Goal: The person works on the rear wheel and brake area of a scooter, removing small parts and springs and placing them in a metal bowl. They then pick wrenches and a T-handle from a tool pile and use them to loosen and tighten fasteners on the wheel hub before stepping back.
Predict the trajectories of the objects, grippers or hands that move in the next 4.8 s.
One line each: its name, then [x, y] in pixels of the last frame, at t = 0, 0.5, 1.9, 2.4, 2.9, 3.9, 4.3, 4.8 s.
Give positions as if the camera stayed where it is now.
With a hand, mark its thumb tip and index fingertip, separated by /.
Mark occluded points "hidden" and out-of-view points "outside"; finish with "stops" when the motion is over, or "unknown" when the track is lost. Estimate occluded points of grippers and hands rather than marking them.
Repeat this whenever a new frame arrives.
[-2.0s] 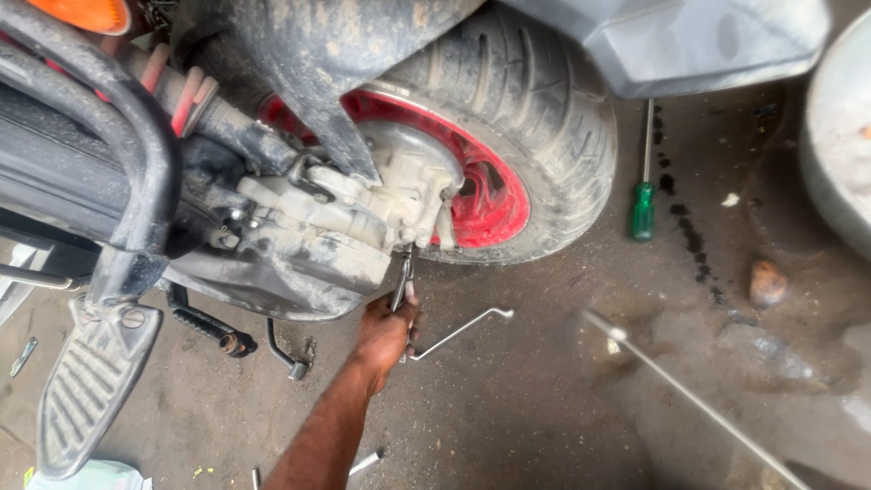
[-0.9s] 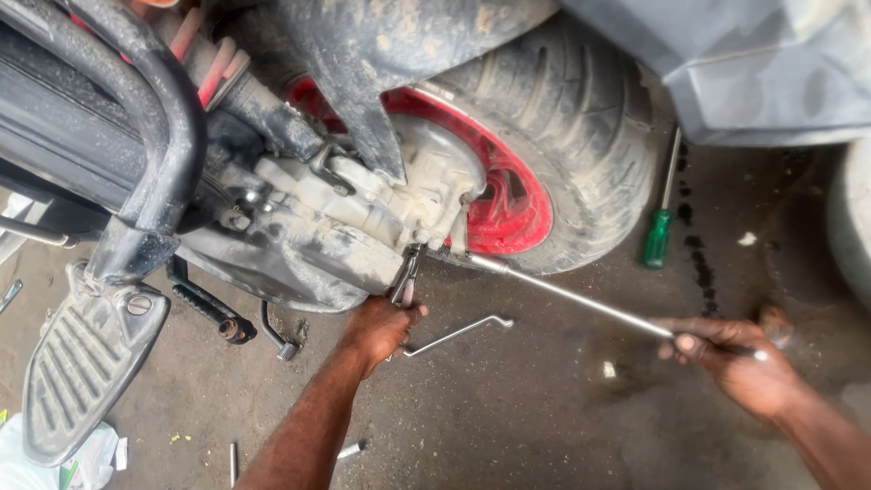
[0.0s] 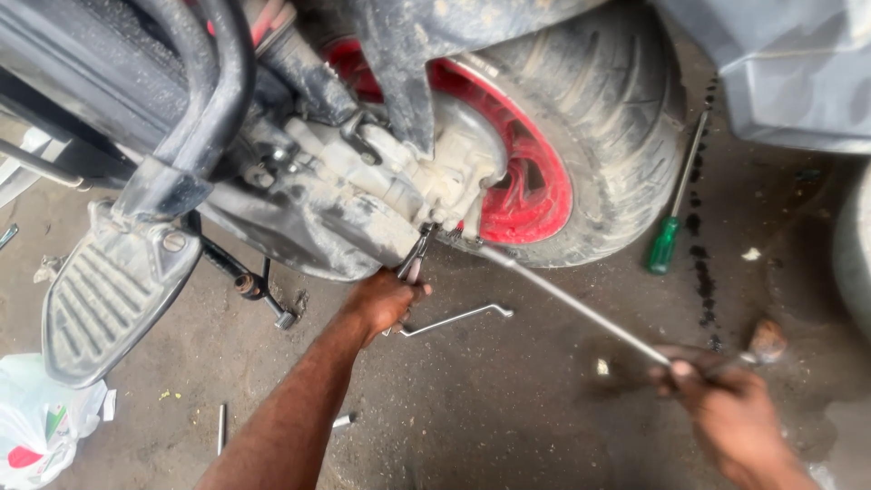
long T-handle socket wrench: [593, 314] [611, 313] [609, 336] hidden hidden [578, 336] stops
pliers with reddish handles: [414, 257] [414, 259] [404, 255] hidden hidden [410, 268] [407, 272] [406, 275]
left hand: [427, 290]/[421, 300] [427, 290]/[421, 301] [424, 287]/[405, 293] unknown
right hand: [673, 368]/[657, 359] [694, 361]/[681, 350] [739, 393]/[729, 378] unknown

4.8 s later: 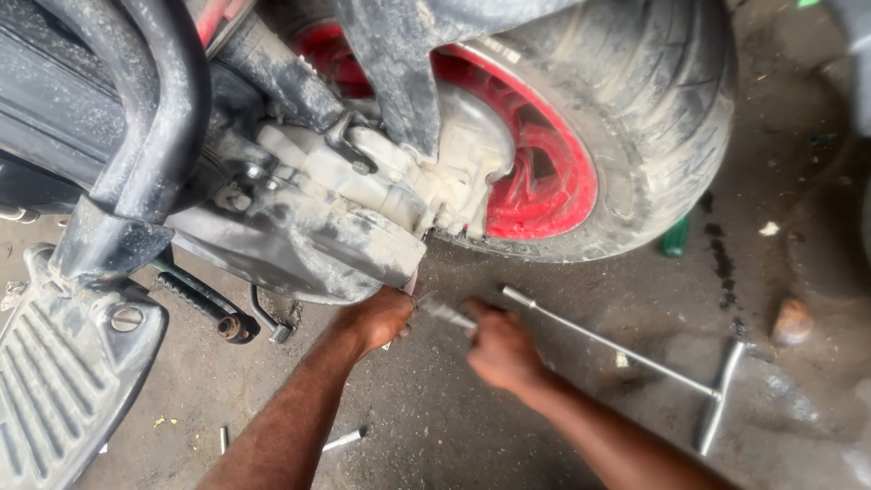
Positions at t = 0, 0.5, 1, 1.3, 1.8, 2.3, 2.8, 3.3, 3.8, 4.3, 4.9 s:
offset ring spanner: [460, 320] [507, 309] [497, 347] [489, 432] [488, 422] [512, 382] [495, 318] [480, 328] [472, 324] [493, 314] [493, 332]
left hand: [412, 302]/[413, 316] [419, 300]/[416, 302] [414, 306]/[411, 297] [412, 314]/[418, 288] [420, 305]/[423, 286] [428, 298]/[411, 306] [421, 288]/[414, 312] [418, 290]/[410, 310] [416, 289]/[409, 315] [417, 286]/[409, 291] [408, 289]/[402, 282]
right hand: [472, 336]/[461, 317] [506, 249]/[490, 252] [521, 261]/[491, 269] [486, 390]/[472, 388] [508, 469]/[506, 434] [540, 336]/[533, 339] [505, 254]/[497, 254] [503, 253]/[489, 249] [497, 245]/[486, 246] [494, 247]/[489, 239] [495, 260]/[489, 256]

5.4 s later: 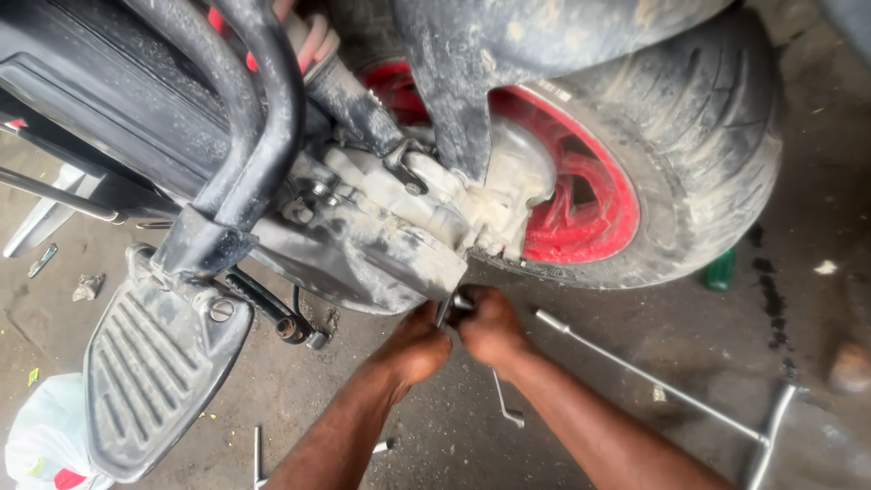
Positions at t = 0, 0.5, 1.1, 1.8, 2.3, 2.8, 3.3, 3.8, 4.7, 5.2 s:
offset ring spanner: [493, 367] [499, 364] [517, 364] [494, 392] [482, 377] [471, 355] [527, 384] [533, 331] [517, 337] [518, 332]
pliers with reddish handles: [445, 310] [443, 306] [449, 302] [447, 333] [465, 308] [447, 303] [444, 302] [439, 300] [432, 300] [430, 303]
left hand: [435, 350]/[452, 301] [440, 340]/[447, 299] [444, 320]/[434, 317] [460, 364]/[436, 323] [476, 381]/[473, 322] [448, 332]/[456, 319] [451, 315]/[441, 311] [422, 335]/[419, 340] [409, 327]/[407, 333] [408, 329]/[406, 334]
right hand: [445, 318]/[440, 317] [460, 307]/[449, 297] [468, 301]/[462, 300] [450, 336]/[454, 341] [460, 306]/[452, 305] [455, 292]/[447, 298] [530, 298]/[510, 302] [528, 266]/[520, 273] [538, 259]/[522, 256] [528, 269]/[518, 267]

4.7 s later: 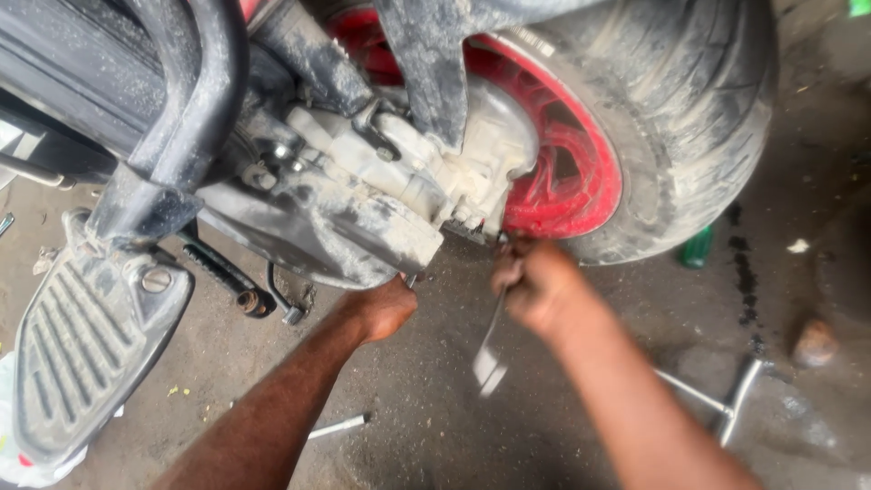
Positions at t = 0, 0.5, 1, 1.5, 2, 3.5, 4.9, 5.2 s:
offset ring spanner: [495, 316] [497, 311] [504, 308] [506, 326] [488, 324] [504, 308] [509, 346] [497, 304]
left hand: [387, 306]/[385, 311] [386, 308]/[385, 312] [394, 308]/[396, 299] [398, 306]/[401, 295] [395, 309]/[392, 316] [393, 310]/[392, 319] [390, 310]/[389, 317] [381, 313]/[376, 322]
right hand: [519, 237]/[502, 234] [509, 248]/[498, 245] [510, 246]/[500, 242] [524, 249]/[512, 246] [514, 244]/[505, 244] [516, 254]/[506, 250] [528, 254]/[509, 255] [513, 247]/[498, 243]

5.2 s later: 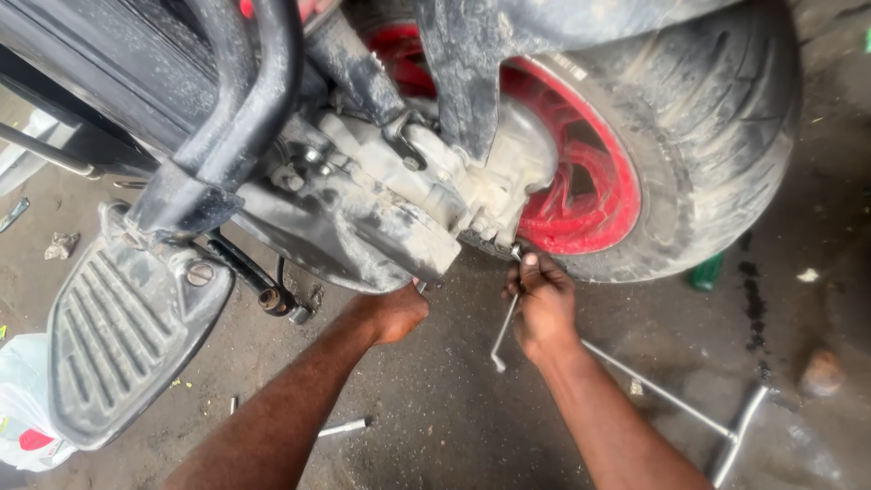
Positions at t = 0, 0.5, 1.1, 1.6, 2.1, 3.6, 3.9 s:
offset ring spanner: [510, 312] [521, 327] [529, 336] [537, 354] [523, 316] [508, 341] [525, 344]
pliers with reddish handles: [419, 284] [422, 283] [420, 283] [454, 275] [444, 280] stops
left hand: [392, 314]/[387, 323] [401, 313]/[396, 326] [421, 309]/[417, 301] [469, 272]/[458, 302] [448, 300]/[439, 318] [446, 308]/[443, 308] [429, 317]/[422, 317]
right hand: [530, 255]/[514, 251] [543, 257]/[527, 252] [535, 257]/[519, 257] [558, 271]/[543, 269] [522, 262]/[516, 248] [530, 274]/[505, 273] [545, 274]/[526, 269]

